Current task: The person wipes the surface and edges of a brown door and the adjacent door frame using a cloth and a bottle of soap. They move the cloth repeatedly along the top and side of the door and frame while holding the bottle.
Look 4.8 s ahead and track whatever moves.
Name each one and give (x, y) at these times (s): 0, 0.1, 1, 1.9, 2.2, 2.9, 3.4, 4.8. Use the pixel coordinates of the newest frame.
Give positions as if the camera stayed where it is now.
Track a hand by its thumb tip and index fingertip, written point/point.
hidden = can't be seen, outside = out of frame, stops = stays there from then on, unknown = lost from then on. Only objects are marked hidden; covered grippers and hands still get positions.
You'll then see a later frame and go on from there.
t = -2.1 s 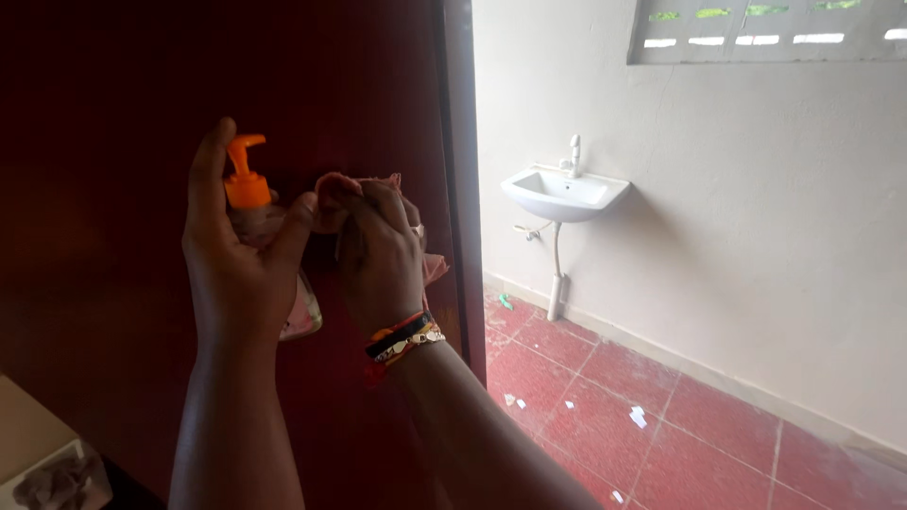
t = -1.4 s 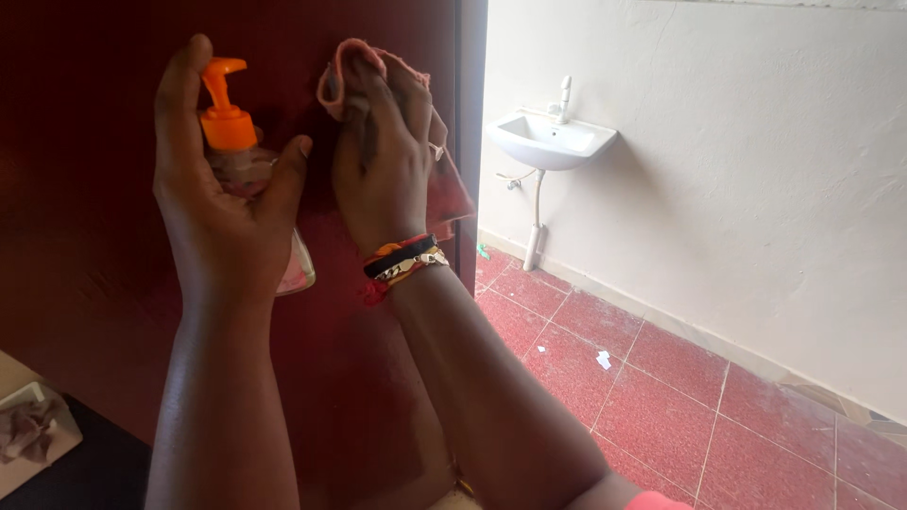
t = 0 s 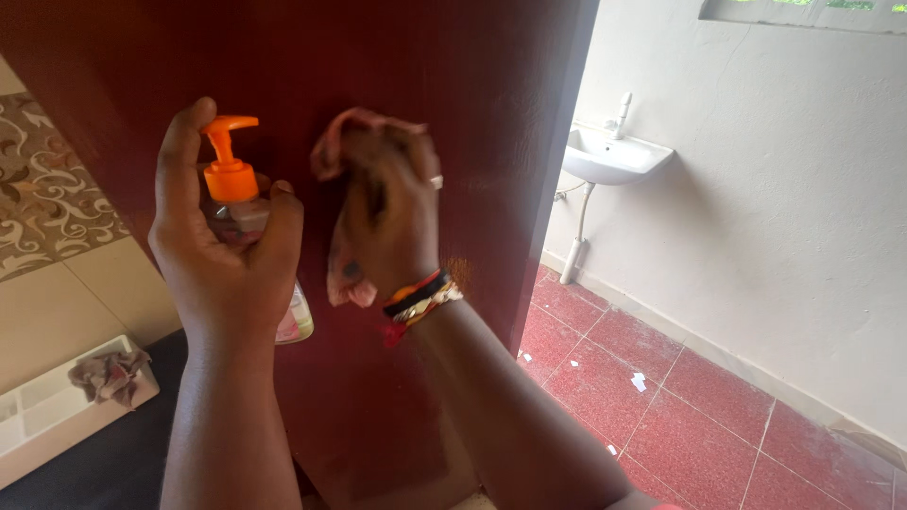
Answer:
clear soap bottle with orange pump: (252, 234) (222, 246) (133, 283) (138, 293) (146, 297) (134, 329) (205, 347) (297, 335)
pink cleaning cloth: (366, 187) (371, 173) (280, 221) (259, 259) (242, 296) (264, 276) (311, 285) (346, 301)
left hand: (274, 194)/(209, 119) (249, 200)/(180, 130) (159, 224)/(97, 164) (150, 236)/(104, 179) (158, 239)/(109, 184) (137, 263)/(64, 219) (197, 272)/(130, 227) (284, 269)/(222, 223)
right hand: (361, 176)/(347, 141) (352, 162)/(351, 121) (274, 211)/(263, 175) (250, 252)/(232, 234) (220, 301)/(200, 289) (248, 286)/(227, 270) (305, 289)/(276, 274) (351, 315)/(310, 299)

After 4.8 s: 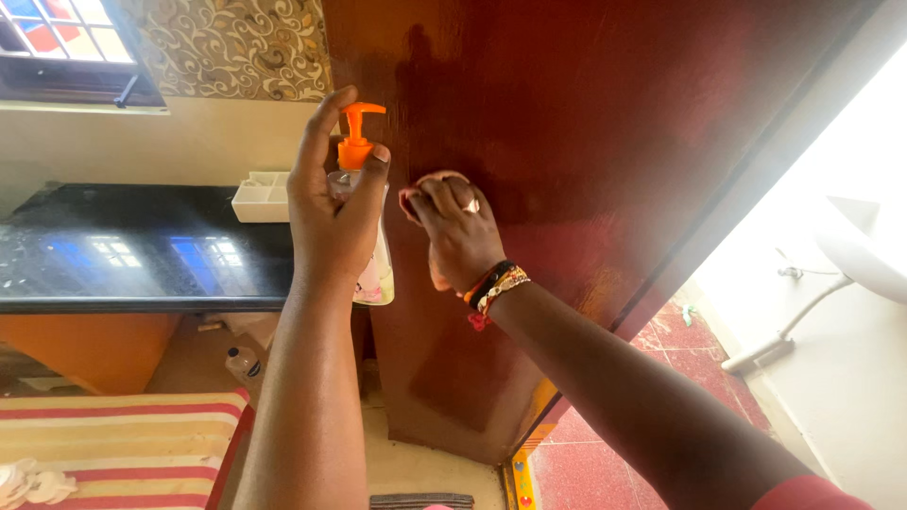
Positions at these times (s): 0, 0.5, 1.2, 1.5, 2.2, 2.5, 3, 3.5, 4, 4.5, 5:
clear soap bottle with orange pump: (361, 208) (348, 207) (387, 224) (416, 234) (394, 203) (385, 194) (376, 197) (371, 194) (340, 168) (302, 184) (317, 219)
pink cleaning cloth: (437, 215) (422, 208) (416, 223) (410, 219) (410, 213) (405, 198) (392, 215) (396, 210) (395, 150) (353, 108) (405, 239)
left hand: (379, 155)/(352, 96) (368, 164)/(342, 109) (394, 181)/(353, 129) (419, 182)/(377, 135) (401, 151)/(367, 89) (394, 144)/(362, 82) (391, 141)/(350, 85) (379, 143)/(352, 87) (349, 106)/(304, 52) (304, 123)/(253, 72) (327, 167)/(289, 115)
right hand: (434, 228)/(410, 196) (409, 225)/(387, 194) (432, 251)/(390, 205) (427, 242)/(385, 203) (428, 245)/(387, 200) (414, 231)/(381, 186) (404, 250)/(364, 195) (409, 261)/(368, 196) (397, 195)/(376, 130) (373, 168)/(343, 87) (429, 283)/(386, 230)

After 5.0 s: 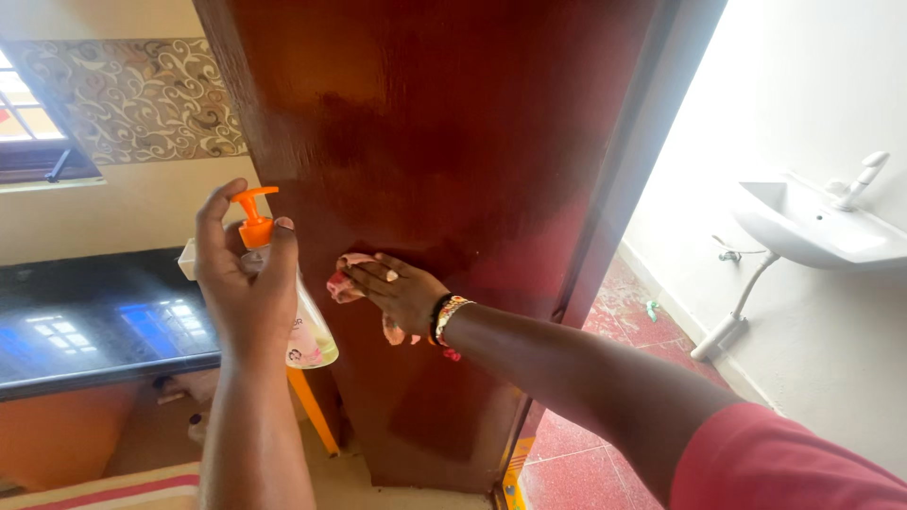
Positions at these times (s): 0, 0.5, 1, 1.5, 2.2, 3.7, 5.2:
clear soap bottle with orange pump: (282, 280) (351, 279) (467, 248) (522, 241) (593, 213) (615, 186) outside
pink cleaning cloth: (371, 290) (451, 180) (539, 175) (559, 168) (592, 164) (586, 53) (523, 57)
left hand: (286, 229)/(243, 186) (357, 230)/(329, 189) (470, 201)/(447, 164) (516, 195)/(493, 159) (584, 164)/(559, 126) (623, 124)/(594, 78) outside
right hand: (401, 329)/(351, 284) (462, 186)/(454, 145) (534, 193)/(538, 146) (550, 192)/(577, 127) (585, 191)/(598, 127) (581, 91)/(598, 6) (524, 0)/outside

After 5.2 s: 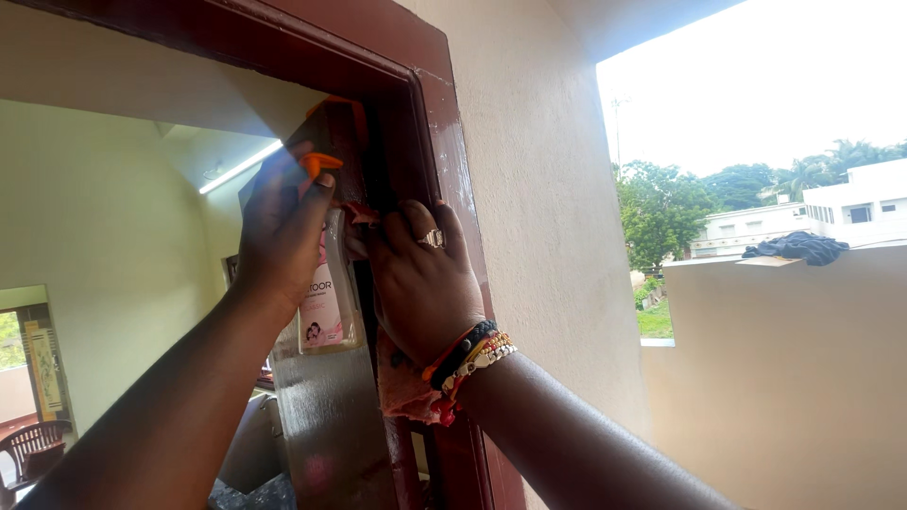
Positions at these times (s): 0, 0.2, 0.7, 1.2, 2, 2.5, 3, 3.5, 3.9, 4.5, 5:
clear soap bottle with orange pump: (323, 258) (305, 251) (284, 218) (285, 209) (283, 237) (285, 226) (294, 226) (304, 232) (315, 244) stops
pink cleaning cloth: (400, 319) (396, 317) (366, 262) (360, 269) (354, 263) (360, 288) (357, 289) (362, 285) (371, 295) (374, 283) (379, 288)
left hand: (324, 179)/(310, 145) (311, 173)/(304, 140) (288, 148)/(285, 112) (293, 148)/(281, 126) (290, 163)/(270, 129) (277, 169)/(251, 117) (290, 180)/(269, 129) (293, 179)/(275, 127) (305, 187)/(283, 141) (304, 198)/(293, 154) (306, 195)/(288, 152)
right hand: (380, 273)/(371, 233) (378, 260)/(371, 231) (353, 205)/(346, 174) (345, 207)/(329, 168) (337, 205)/(321, 181) (338, 222)/(327, 210) (338, 220)/(328, 209) (334, 223)/(328, 196) (346, 235)/(334, 205) (352, 200)/(330, 170) (357, 223)/(341, 194)

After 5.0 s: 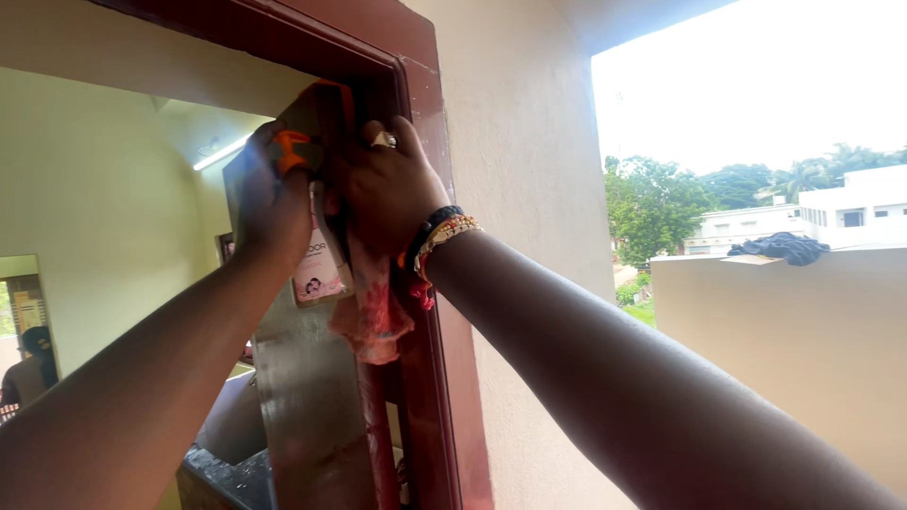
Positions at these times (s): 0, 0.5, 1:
right hand: (349, 203)/(335, 173) (336, 219)/(335, 199) (352, 197)/(335, 172)

